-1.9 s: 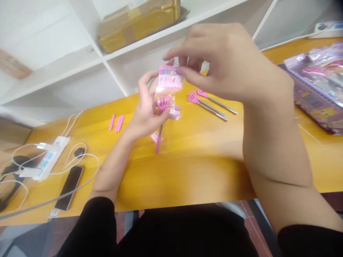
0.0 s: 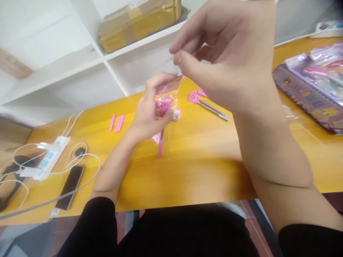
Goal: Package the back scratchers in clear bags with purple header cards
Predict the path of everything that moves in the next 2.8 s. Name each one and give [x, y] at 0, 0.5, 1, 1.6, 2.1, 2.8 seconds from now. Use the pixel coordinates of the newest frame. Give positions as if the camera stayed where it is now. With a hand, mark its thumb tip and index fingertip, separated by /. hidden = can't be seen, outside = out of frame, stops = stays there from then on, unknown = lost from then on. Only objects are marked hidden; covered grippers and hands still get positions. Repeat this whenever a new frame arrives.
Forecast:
left hand: [172, 111]/[170, 77] [172, 113]/[165, 78] [172, 107]/[156, 72] [166, 109]/[161, 78] [176, 111]/[158, 86] [180, 109]/[160, 89]
right hand: [186, 61]/[171, 57] [188, 58]/[175, 53] [189, 69]/[175, 69] [170, 83]/[172, 84] [155, 83]/[175, 83] [162, 89]/[171, 84]

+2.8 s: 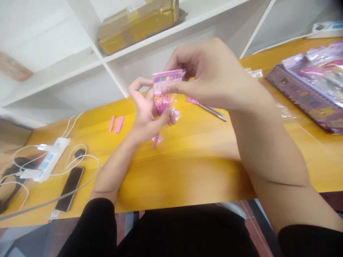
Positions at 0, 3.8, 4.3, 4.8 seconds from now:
pink telescopic back scratcher: [210, 104] [210, 104] [215, 102] [222, 106]
purple header card: [159, 140] [160, 134] [161, 133] [158, 120]
left hand: [178, 110]/[158, 90] [158, 139]/[158, 134] [159, 137]/[156, 136] [158, 122]/[158, 124]
right hand: [160, 91]/[169, 86] [221, 62]/[223, 61] [210, 100]/[217, 99] [215, 98]/[224, 97]

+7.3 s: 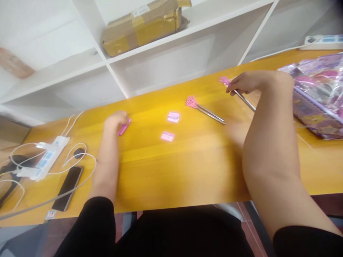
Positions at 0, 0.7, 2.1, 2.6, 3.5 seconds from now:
pink telescopic back scratcher: [239, 95] [237, 58] [212, 39] [206, 42] [193, 53]
pink handle sleeve: [123, 129] hidden [153, 93] [142, 100] [125, 102]
right hand: [227, 89]/[230, 91] [233, 52]/[227, 65] outside/[229, 24] outside/[203, 42] [215, 12]/[219, 41]

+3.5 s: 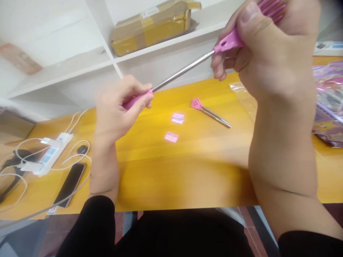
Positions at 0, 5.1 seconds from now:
pink telescopic back scratcher: [212, 53] [203, 38]
pink handle sleeve: [138, 100] [111, 85]
left hand: [152, 96]/[147, 97] [135, 78]/[125, 86]
right hand: [235, 12]/[234, 43] outside/[254, 36]

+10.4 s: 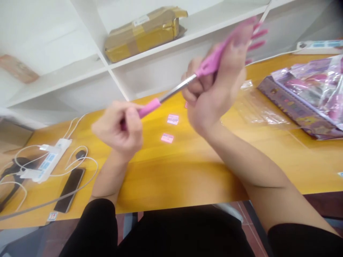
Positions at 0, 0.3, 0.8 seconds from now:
pink telescopic back scratcher: [199, 73] [215, 60] [207, 61]
left hand: [108, 105]/[116, 113] [149, 109]/[147, 109] [156, 106]/[159, 98]

